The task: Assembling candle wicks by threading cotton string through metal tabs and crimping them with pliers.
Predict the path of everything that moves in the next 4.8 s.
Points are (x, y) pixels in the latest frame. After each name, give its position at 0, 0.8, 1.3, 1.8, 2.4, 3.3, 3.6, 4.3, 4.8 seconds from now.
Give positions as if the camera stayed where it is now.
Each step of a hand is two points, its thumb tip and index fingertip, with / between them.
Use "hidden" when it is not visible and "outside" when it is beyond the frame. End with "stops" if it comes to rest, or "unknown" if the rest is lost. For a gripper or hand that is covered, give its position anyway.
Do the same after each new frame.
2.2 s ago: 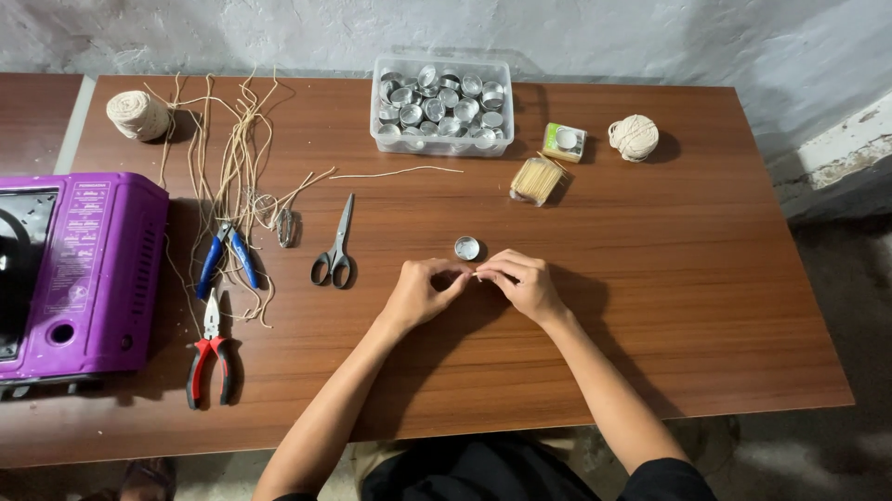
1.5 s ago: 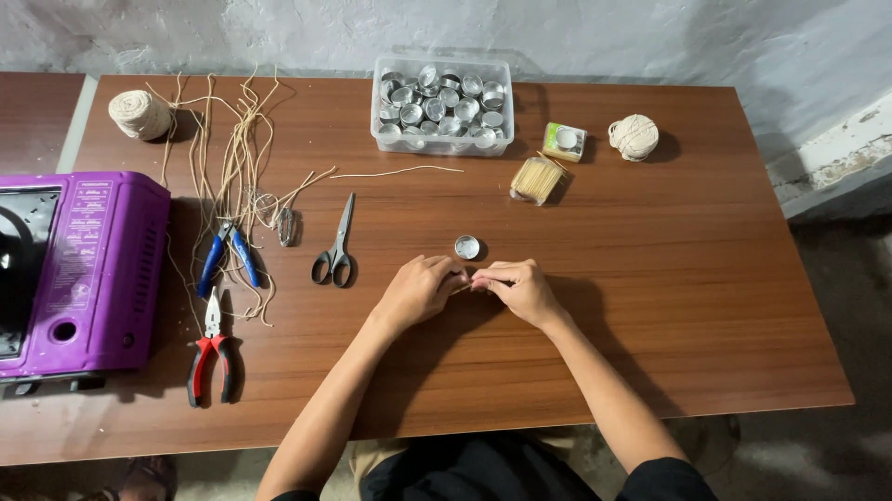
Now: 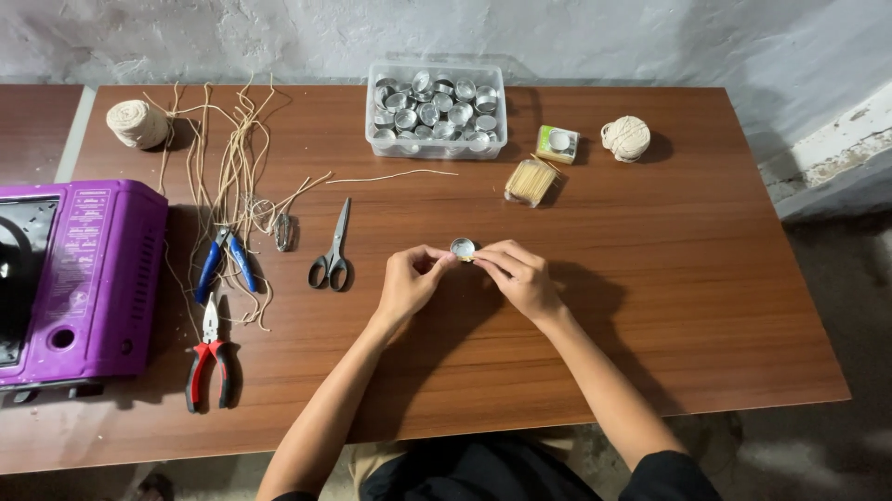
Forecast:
aluminium tealight cup: (463, 248) (463, 248) (463, 248) (463, 248) (463, 248) (463, 248) (463, 248) (462, 248) (537, 233)
toothpick pair with wick: (466, 259) (464, 246) (465, 248) (465, 248) (467, 248) (466, 249) (466, 249) (465, 247) (537, 230)
left hand: (459, 259)/(456, 257) (452, 244)/(432, 228) (448, 249)/(430, 232) (445, 247)/(431, 234) (445, 248)/(433, 234) (445, 248)/(433, 233) (445, 248)/(433, 232) (429, 244)/(418, 231) (432, 246)/(420, 233)
right hand: (476, 257)/(472, 257) (472, 247)/(472, 244) (476, 247)/(475, 243) (477, 247)/(474, 242) (477, 251)/(475, 242) (475, 258)/(476, 242) (474, 260)/(476, 242) (463, 267)/(466, 239) (536, 250)/(539, 223)

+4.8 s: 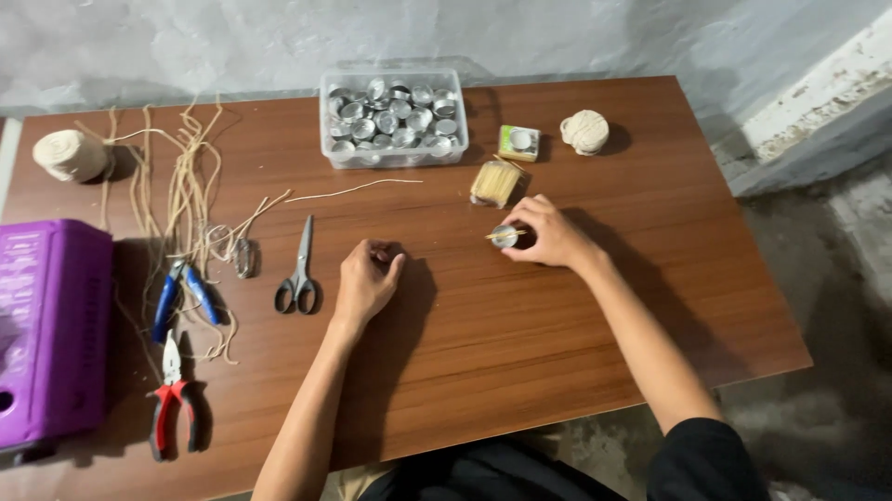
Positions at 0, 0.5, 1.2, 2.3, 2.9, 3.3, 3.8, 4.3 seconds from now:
aluminium tealight cup: (505, 237) (632, 208) (665, 204) (649, 206) stops
toothpick pair with wick: (505, 234) (633, 207) (666, 203) (651, 204) stops
right hand: (505, 254)/(506, 227) (629, 227)/(632, 198) (661, 225)/(663, 197) (473, 196)/(472, 188) (474, 195)/(476, 197) (479, 193)/(483, 199) (478, 189)/(481, 196) (474, 195)/(475, 200)

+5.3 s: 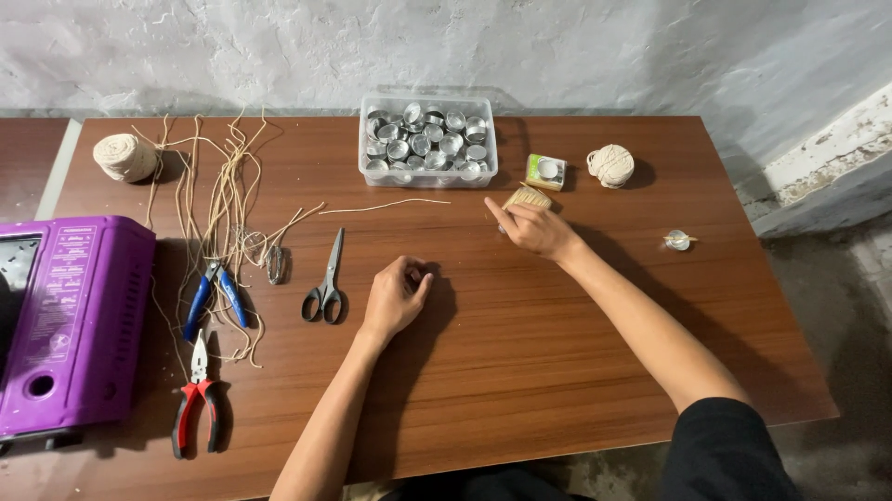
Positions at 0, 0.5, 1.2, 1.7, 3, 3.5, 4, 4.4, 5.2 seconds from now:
pair of toothpicks: hidden (504, 230) (499, 243) (452, 271) (396, 262) (403, 262) (418, 272) stops
aluminium tealight cup: hidden hidden hidden hidden hidden hidden (460, 265) (462, 293) (458, 302)
left hand: (428, 279)/(423, 266) (428, 279)/(422, 267) (431, 280)/(427, 269) (451, 281)/(448, 268) (389, 273)/(386, 270) (397, 267)/(394, 264) (411, 278)/(403, 273) (415, 281)/(408, 275) (418, 282)/(413, 275)
right hand: (500, 223)/(487, 202) (499, 232)/(485, 215) (502, 258)/(482, 254) (457, 265)/(474, 223) (461, 154)/(459, 144) (437, 156)/(453, 145) (452, 288)/(454, 254) (460, 314)/(459, 281) (451, 272)/(446, 261)

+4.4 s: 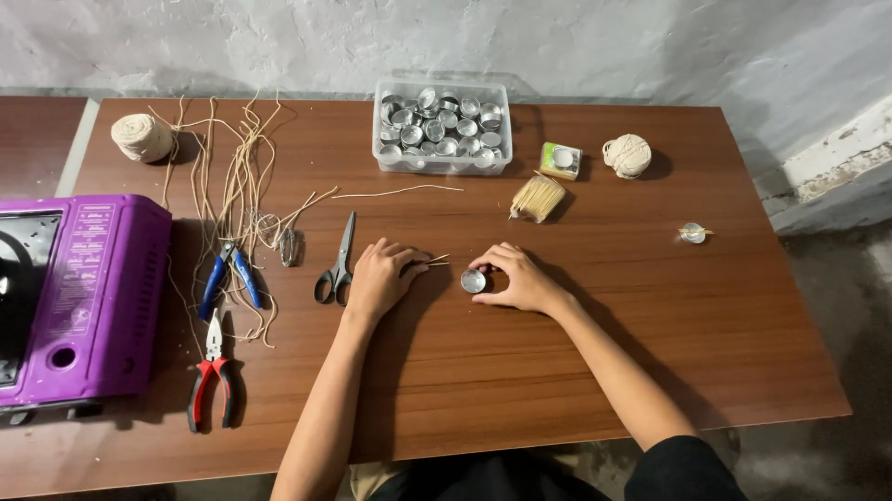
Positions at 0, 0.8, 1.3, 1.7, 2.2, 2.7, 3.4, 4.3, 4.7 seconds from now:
black-handled scissors: (340, 266) (340, 266) (340, 266) (340, 266) (338, 265) (344, 255) (512, 205) (481, 229) (473, 231)
length of cotton wick string: (399, 191) (399, 191) (399, 191) (399, 191) (399, 191) (399, 191) (399, 191) (410, 213) (406, 217)
left hand: (428, 268)/(421, 261) (431, 268)/(426, 262) (427, 267)/(420, 262) (427, 267)/(422, 263) (348, 277)/(315, 264) (358, 274)/(330, 265) (445, 198)/(440, 179) (452, 191)/(454, 194) (450, 199)/(454, 201)
right hand: (472, 302)/(472, 269) (464, 259)/(459, 248) (448, 260)/(449, 255) (450, 260)/(451, 256) (451, 259)/(450, 253) (458, 245)/(456, 235) (488, 232)/(486, 205) (473, 232)/(472, 244) (460, 248)/(464, 248)

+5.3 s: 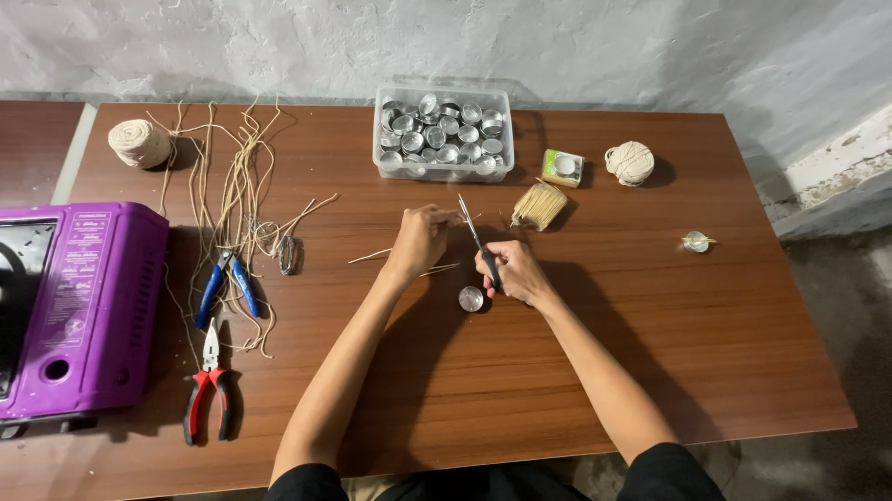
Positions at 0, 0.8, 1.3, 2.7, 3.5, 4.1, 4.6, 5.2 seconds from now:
black-handled scissors: (481, 249) (491, 255) (525, 252) (492, 250) stops
length of cotton wick string: (411, 235) (399, 231) (405, 196) stops
small bundle of metal wire: (287, 253) (287, 253) (287, 253) (287, 253) (389, 262) (405, 269) stops
left hand: (450, 223)/(461, 221) (446, 213)/(451, 215) (420, 204)/(420, 184) (290, 282)/(266, 267) (380, 282)/(370, 277) (277, 297)/(266, 288) (272, 316)/(261, 319) (258, 294)/(195, 289)
right hand: (471, 263)/(479, 273) (484, 272)/(485, 278) (538, 276)/(530, 246) (517, 254)/(521, 237) stops

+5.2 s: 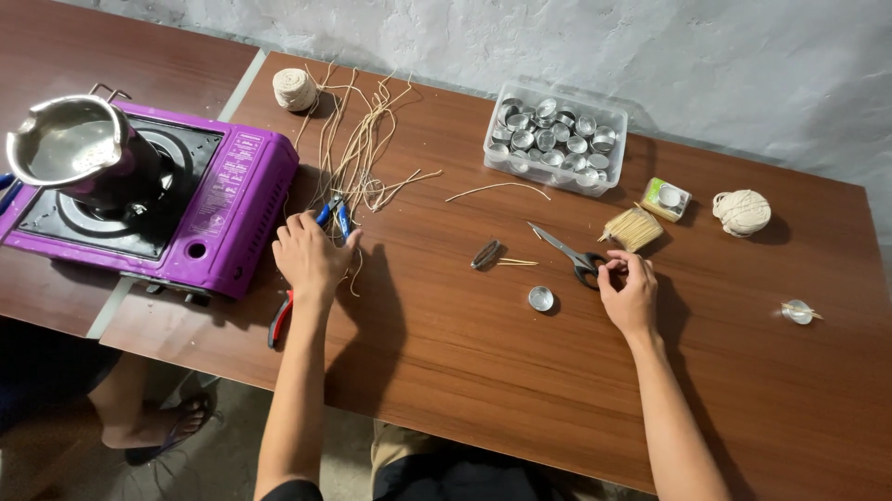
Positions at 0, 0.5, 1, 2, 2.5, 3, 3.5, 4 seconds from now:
black-handled scissors: (576, 257) (576, 257) (580, 259) (585, 261) (592, 261) (585, 248) (585, 248) (593, 260)
blue-handled cutters: (333, 216) (342, 221) (385, 221) (398, 238) (431, 238) (414, 244) (414, 244) (440, 253)
left hand: (359, 236)/(312, 217) (361, 245)/(318, 229) (400, 247)/(361, 226) (406, 269)/(381, 242) (426, 269)/(409, 233) (487, 268)/(478, 244) (469, 244)/(451, 219) (448, 274)/(410, 251)
right hand: (604, 269)/(610, 255) (604, 267)/(610, 254) (588, 271)/(591, 265) (594, 277)/(600, 265) (599, 275)/(603, 262) (533, 269)/(535, 258) (543, 266)/(542, 259) (592, 283)/(608, 256)

